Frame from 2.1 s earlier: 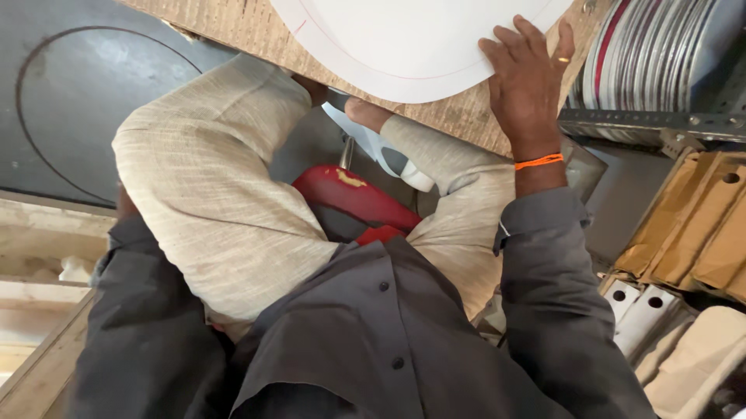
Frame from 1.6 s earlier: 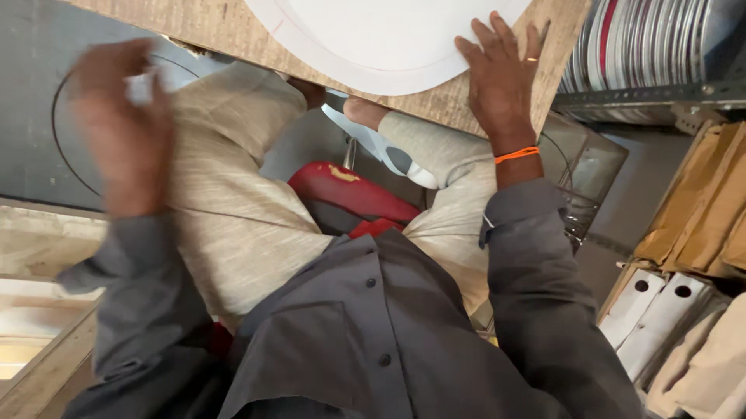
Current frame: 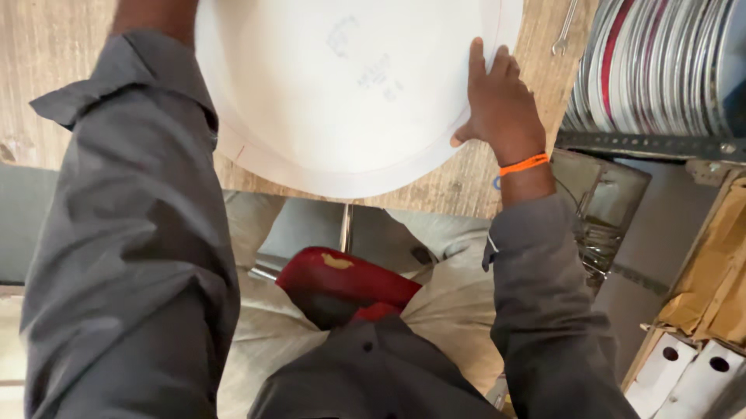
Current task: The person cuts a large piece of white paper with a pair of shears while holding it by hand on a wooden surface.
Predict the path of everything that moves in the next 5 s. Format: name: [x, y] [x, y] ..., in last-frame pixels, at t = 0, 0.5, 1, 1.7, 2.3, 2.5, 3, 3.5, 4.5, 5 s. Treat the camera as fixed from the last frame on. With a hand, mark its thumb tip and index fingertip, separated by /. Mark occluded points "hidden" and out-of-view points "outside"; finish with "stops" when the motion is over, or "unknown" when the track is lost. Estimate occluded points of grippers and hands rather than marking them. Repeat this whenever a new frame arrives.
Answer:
large round white paper sheet: [356, 76] [372, 75] [353, 72] [352, 107] [357, 118] [361, 122] [364, 124] [352, 111] [353, 154] [351, 167]
blue-handled scissors: [498, 180] [498, 180] [498, 180] [498, 180] [498, 180] [498, 180] [498, 180] [498, 180] [498, 180] [522, 152]
right hand: [457, 146]/[481, 40] [465, 146]/[495, 38] [456, 141]/[480, 42] [466, 146]/[488, 88] [491, 128]/[492, 118] [495, 131]/[489, 125] [490, 130]/[485, 127] [477, 132]/[472, 130] [506, 192]/[538, 186] [514, 161]/[539, 154]

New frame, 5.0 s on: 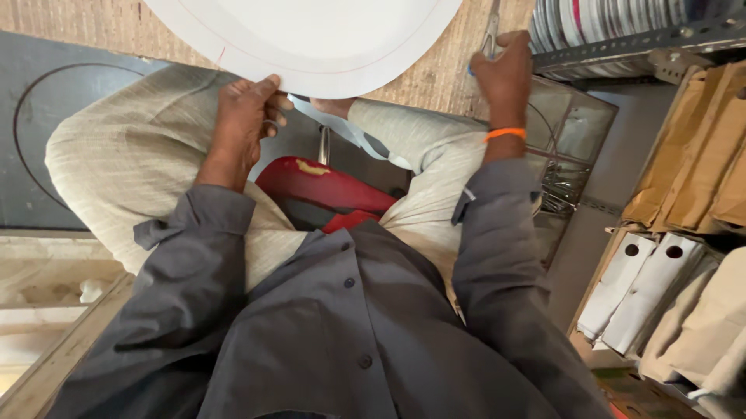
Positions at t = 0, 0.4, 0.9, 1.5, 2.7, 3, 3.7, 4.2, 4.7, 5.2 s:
large round white paper sheet: [305, 37] [312, 41] [338, 50] [359, 54] [362, 54] [363, 56] [368, 60] [366, 61] [365, 64] [356, 67]
blue-handled scissors: [490, 41] [452, 69] [327, 167] [282, 137] [286, 120] [288, 125] [285, 118] [289, 118] [286, 120] [283, 118]
left hand: [275, 75]/[281, 89] [282, 76]/[283, 86] [277, 63]/[284, 82] [307, 75]/[313, 90] [278, 67]/[284, 87] [304, 76]/[310, 90] [312, 84]/[319, 101] [309, 85]/[316, 100] [314, 79]/[315, 80] [315, 84]/[315, 82]
right hand: [482, 50]/[507, 39] [476, 90]/[472, 81] [367, 197]/[359, 171] [341, 179]/[327, 157] [347, 169]/[338, 140] [331, 178]/[318, 154] [326, 170]/[316, 145] [331, 171]/[321, 144] stops

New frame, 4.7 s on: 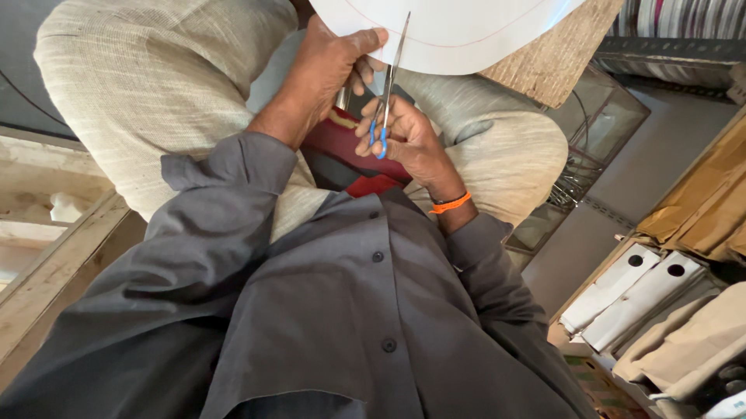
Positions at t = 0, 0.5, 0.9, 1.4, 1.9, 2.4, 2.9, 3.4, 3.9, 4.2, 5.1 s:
large round white paper sheet: [443, 28] [431, 29] [425, 29] [433, 33] [426, 32] [433, 32] [426, 27] [419, 22] [418, 22] [417, 22] [436, 27]
left hand: [381, 33]/[379, 34] [380, 39]/[377, 35] [381, 39]/[379, 38] [379, 42]/[378, 41] [376, 32]/[372, 28] [376, 33]/[374, 31] [369, 23]/[368, 30] [357, 14]/[361, 15] [376, 40]/[373, 28] [377, 40]/[372, 28] [374, 50]/[374, 40]

